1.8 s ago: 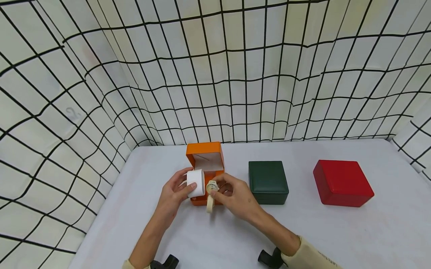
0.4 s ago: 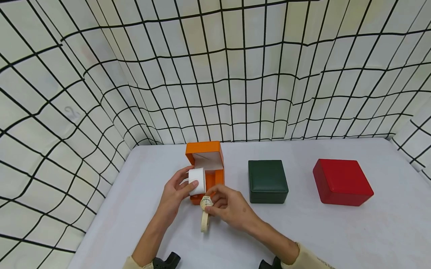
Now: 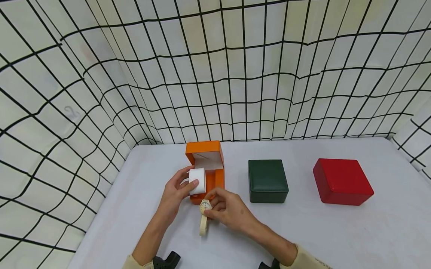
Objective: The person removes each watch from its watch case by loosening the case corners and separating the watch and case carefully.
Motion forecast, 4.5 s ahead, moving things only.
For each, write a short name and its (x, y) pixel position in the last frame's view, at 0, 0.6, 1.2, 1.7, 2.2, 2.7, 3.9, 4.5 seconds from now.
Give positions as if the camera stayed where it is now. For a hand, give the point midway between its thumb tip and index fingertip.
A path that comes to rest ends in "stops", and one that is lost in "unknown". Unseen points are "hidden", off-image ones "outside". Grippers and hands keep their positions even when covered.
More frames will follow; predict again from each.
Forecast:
cream wristwatch: (205, 214) (202, 221) (201, 225) stops
right hand: (196, 206) (194, 213) (194, 216) (194, 218) (196, 219) (196, 217) (200, 190) (203, 182)

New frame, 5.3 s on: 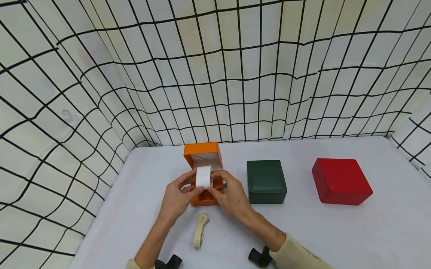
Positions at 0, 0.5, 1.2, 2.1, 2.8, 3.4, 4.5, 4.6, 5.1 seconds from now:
white watch cushion: (203, 178) (204, 182) (205, 183) (206, 184) stops
right hand: (201, 182) (201, 184) (202, 183) (202, 185) (202, 185) (203, 185) (203, 187) (203, 187) (210, 181)

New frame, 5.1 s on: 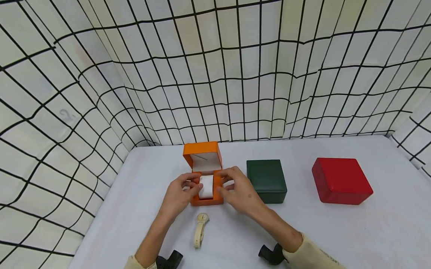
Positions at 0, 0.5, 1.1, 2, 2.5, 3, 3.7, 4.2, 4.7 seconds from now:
left hand: (194, 181) (202, 178) (217, 182) (232, 187) (235, 190) (239, 190) (241, 190) (244, 190) (243, 187)
right hand: (209, 181) (219, 174) (235, 168) (255, 167) (262, 170) (264, 173) (264, 174) (263, 178) (265, 178)

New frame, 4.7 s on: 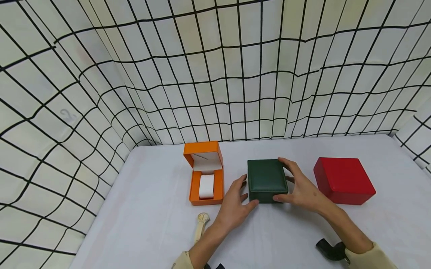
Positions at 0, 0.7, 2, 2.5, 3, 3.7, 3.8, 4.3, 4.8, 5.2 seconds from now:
dark green watch box: (267, 181) (267, 181) (267, 179) (266, 179) (267, 179) (267, 176) (267, 176) (266, 175) stops
right hand: (266, 178) (267, 177) (267, 165) (267, 165) (267, 162) (262, 152) (262, 152) (262, 151) (264, 148) (264, 146)

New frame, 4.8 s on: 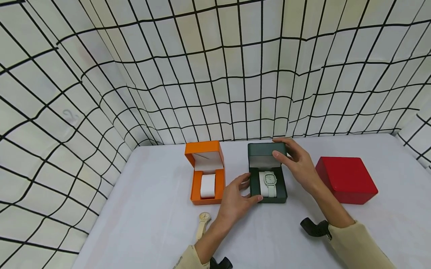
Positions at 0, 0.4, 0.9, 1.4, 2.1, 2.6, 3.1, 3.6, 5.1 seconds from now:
right hand: (265, 147) (266, 145) (265, 142) (265, 141) (270, 151) (272, 160) (266, 170) (261, 175) (258, 180)

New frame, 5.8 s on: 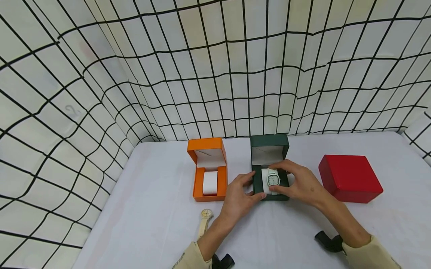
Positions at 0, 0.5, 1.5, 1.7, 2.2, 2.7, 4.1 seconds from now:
left hand: (252, 182) (252, 182) (251, 182) (251, 183) (250, 177) (251, 172) (257, 173)

